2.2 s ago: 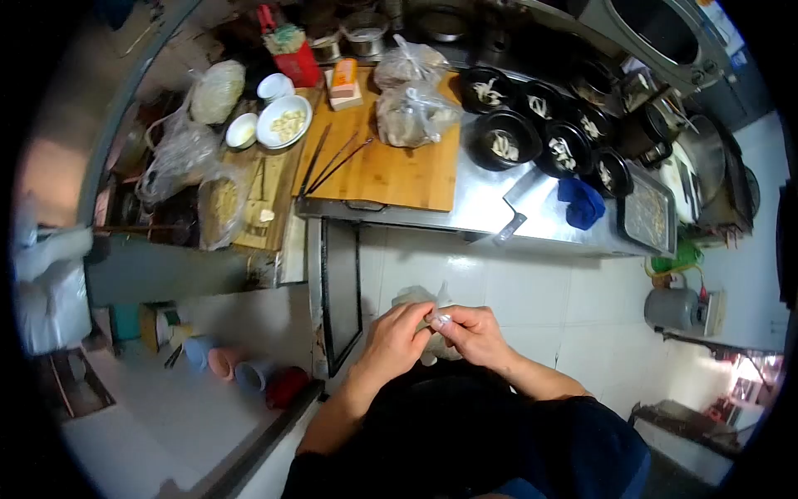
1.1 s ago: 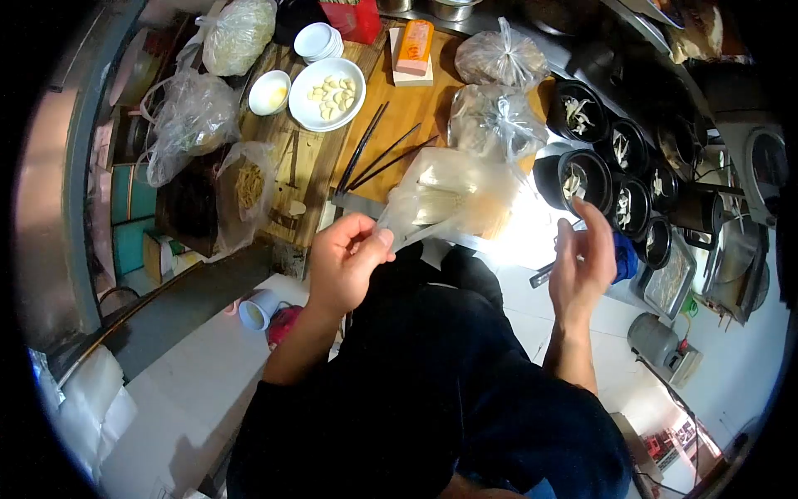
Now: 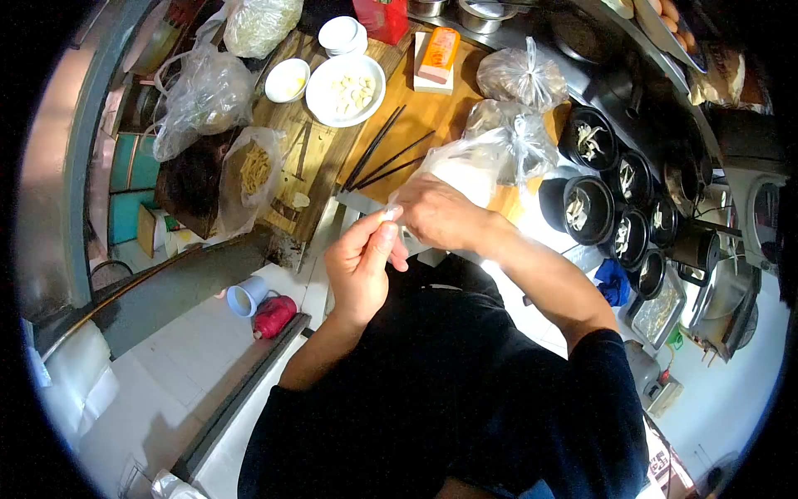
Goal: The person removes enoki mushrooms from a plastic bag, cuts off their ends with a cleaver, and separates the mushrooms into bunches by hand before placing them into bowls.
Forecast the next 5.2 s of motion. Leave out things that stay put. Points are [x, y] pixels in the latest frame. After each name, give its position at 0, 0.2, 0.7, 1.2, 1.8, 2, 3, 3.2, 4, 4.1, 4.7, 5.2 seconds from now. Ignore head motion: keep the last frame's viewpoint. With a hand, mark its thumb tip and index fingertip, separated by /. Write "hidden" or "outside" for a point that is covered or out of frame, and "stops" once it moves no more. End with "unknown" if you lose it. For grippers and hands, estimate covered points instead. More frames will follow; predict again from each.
clear plastic bag of enoki: [459, 172] [437, 199] [443, 191] [424, 187] [456, 208] [460, 200] [451, 188] [460, 188] [430, 198] [440, 206] [421, 161] [424, 164]
enoki mushroom bunch: hidden hidden hidden hidden hidden hidden hidden hidden [452, 208] [541, 200] [516, 199] [550, 169]
wrapped enoki mushroom bunch: [464, 168] [459, 179] [462, 186] [450, 200] [563, 243] [557, 237] [458, 186] [457, 191] [456, 220] [455, 225] [424, 176] [430, 180]
left hand: [388, 224]/[396, 209] [373, 225]/[378, 205] [429, 250]/[436, 231] [380, 199]/[378, 185] [487, 185]/[483, 192] [468, 173]/[474, 176] [398, 199]/[406, 164] [405, 199]/[420, 170] [371, 168]/[383, 149] [359, 163]/[372, 143] [379, 148]/[380, 124] [407, 170]/[404, 127]
right hand: [404, 218]/[393, 212] [462, 221]/[460, 218] [407, 233]/[409, 223] [454, 229]/[458, 165] [587, 252]/[597, 215] [579, 242]/[587, 210] [436, 237]/[410, 201] [432, 213]/[432, 204] [464, 223]/[471, 179] [522, 225]/[542, 179] [522, 189]/[516, 174] [564, 156]/[552, 140]

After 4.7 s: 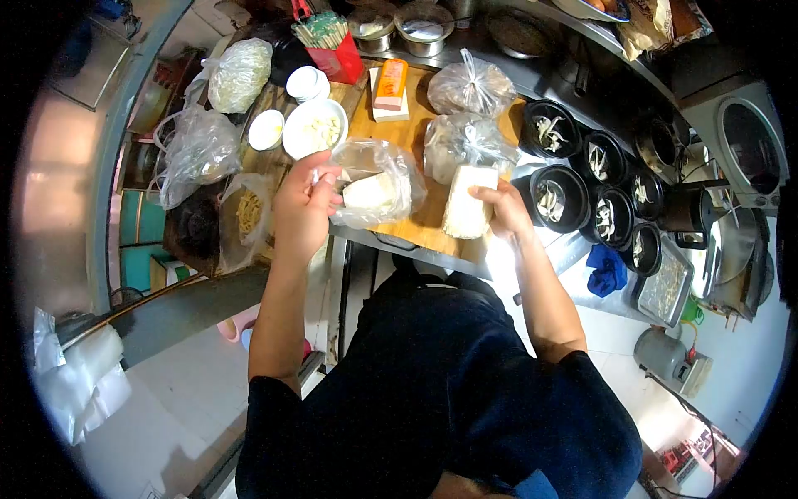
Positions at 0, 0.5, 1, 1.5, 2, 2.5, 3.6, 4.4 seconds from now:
clear plastic bag of enoki: [377, 183] [379, 185] [351, 179] [336, 193] [258, 190] [248, 191] [272, 196] [272, 196]
enoki mushroom bunch: [470, 201] [488, 164] [466, 144] [379, 100] [340, 90] [221, 99] [354, 160] [484, 219]
knotted clear bag of pale mushrooms: [469, 146] [455, 150] [434, 152] [380, 133] [365, 129] [283, 136] [264, 143] [264, 143]
left hand: [329, 175]/[329, 156] [355, 189]/[347, 155] [376, 214]/[362, 176] [310, 208]/[311, 207] [220, 182]/[223, 182] [266, 215]/[262, 196] [342, 224]/[324, 196] [436, 193]/[441, 158]
right hand: [472, 190]/[467, 179] [497, 149]/[486, 139] [485, 124]/[457, 111] [388, 68]/[362, 60] [345, 56]/[323, 56] [211, 74]/[209, 77] [354, 147]/[351, 134] [518, 241]/[519, 202]

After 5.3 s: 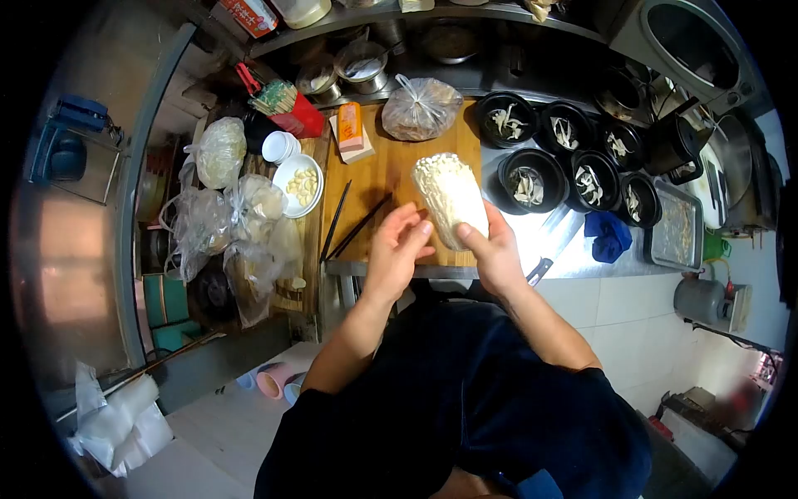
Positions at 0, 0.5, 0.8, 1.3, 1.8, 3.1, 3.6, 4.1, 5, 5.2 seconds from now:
enoki mushroom bunch: [450, 200] [448, 193] [459, 185] [465, 181] [464, 183] [449, 183] [454, 182] [443, 184] [423, 186] [419, 191]
clear plastic wrap: hidden hidden hidden hidden hidden hidden hidden [487, 204] [471, 200] [464, 213]
left hand: [425, 227]/[418, 207] [442, 213]/[453, 192] [446, 212]/[445, 191] [466, 211]/[465, 202] [470, 210]/[462, 202] [450, 187]/[447, 168] [461, 198]/[455, 174] [438, 191]/[437, 172] [396, 176]/[428, 168] [383, 175]/[429, 173]
right hand: [459, 225]/[461, 194] [472, 220]/[464, 199] [478, 219]/[482, 189] [474, 223]/[484, 189] [473, 226]/[483, 192] [475, 204]/[477, 187] [477, 210]/[482, 204] [487, 209]/[486, 211] [504, 193]/[506, 199] [488, 201]/[491, 206]

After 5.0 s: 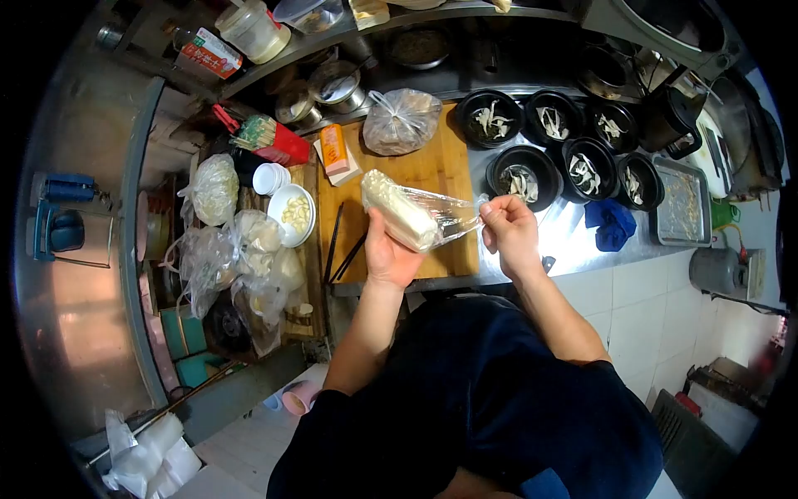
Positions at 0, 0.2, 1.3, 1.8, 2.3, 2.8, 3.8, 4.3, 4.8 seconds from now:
enoki mushroom bunch: [400, 211] [397, 216] [427, 233] [441, 252] [418, 260] [429, 252] [406, 247] [422, 221] [432, 223]
clear plastic wrap: [451, 217] [449, 229] [463, 255] [469, 278] [469, 241] [448, 252] [589, 222] [622, 224] [601, 212]
left hand: [371, 205]/[404, 191] [359, 205]/[405, 196] [406, 222]/[435, 212] [451, 258]/[450, 236] [400, 265]/[433, 238] [394, 231]/[435, 221] [391, 224]/[402, 226] [407, 221]/[396, 234] [434, 243]/[452, 204]
right hand: [485, 206]/[489, 211] [472, 214]/[475, 219] [460, 216]/[462, 216] [461, 225]/[467, 219] [482, 202]/[482, 208] [448, 205]/[446, 211] [636, 226]/[636, 227] [656, 224]/[667, 219] [541, 261]/[560, 254]

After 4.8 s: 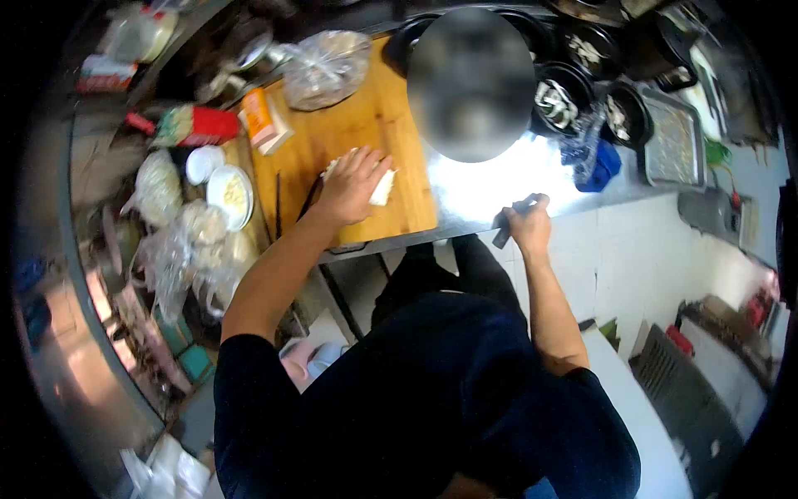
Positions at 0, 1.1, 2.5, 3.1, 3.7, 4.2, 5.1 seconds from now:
steel cleaver: [524, 193] [384, 195] [389, 190] [389, 193] [390, 193] [387, 192] [377, 177]
left hand: [376, 204]/[389, 157] [376, 191]/[371, 162] [377, 189]/[372, 163] [376, 190]/[374, 166] [377, 189]/[374, 166] [378, 188]/[374, 165] [379, 185]/[374, 158]
right hand: [509, 209]/[531, 199] [418, 253]/[423, 223] [419, 239]/[424, 219] [420, 237]/[427, 224] [423, 233]/[428, 218] [421, 227]/[424, 213] [406, 205]/[411, 195]

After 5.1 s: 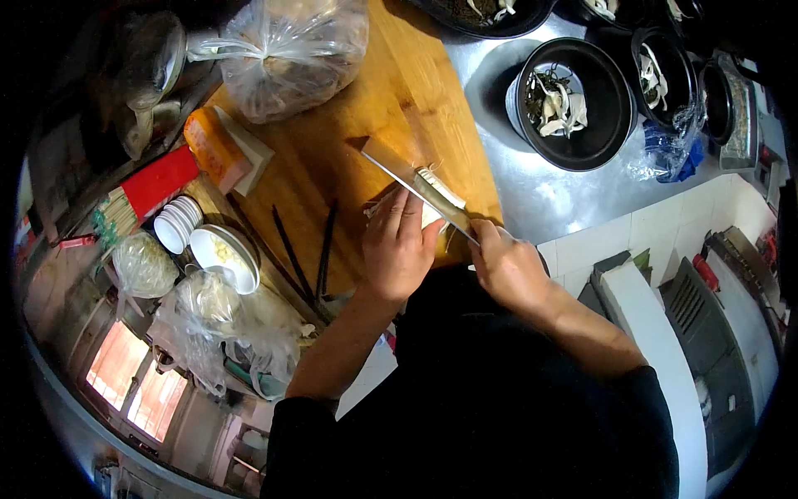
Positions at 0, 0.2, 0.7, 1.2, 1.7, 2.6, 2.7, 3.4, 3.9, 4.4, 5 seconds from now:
enoki mushroom bunch: [416, 207] [418, 205] [432, 234] stops
steel cleaver: [416, 186] [402, 167] [496, 210] [567, 203] [567, 176] stops
enoki root end: hidden [462, 193] [462, 193] [493, 186] [548, 243] [718, 299] [725, 296] [702, 356] hidden hidden hidden
left hand: [434, 221]/[420, 184] [438, 225]/[419, 189] [433, 203]/[422, 160] [456, 172]/[455, 147] [490, 226]/[485, 193] [676, 304]/[679, 289] [686, 293]/[687, 280] [734, 285]/[735, 277] [716, 317]/[719, 304] [586, 332]/[580, 322] [473, 256]/[481, 242]
right hand: [477, 245]/[481, 228] [462, 226]/[472, 216] [554, 293]/[564, 264] [615, 263]/[619, 242] [609, 252]/[612, 230] [715, 271]/[713, 264] [722, 272]/[721, 266] [695, 348]/[696, 336] [711, 260]/[710, 258] [642, 303]/[640, 290] [449, 213]/[428, 190]

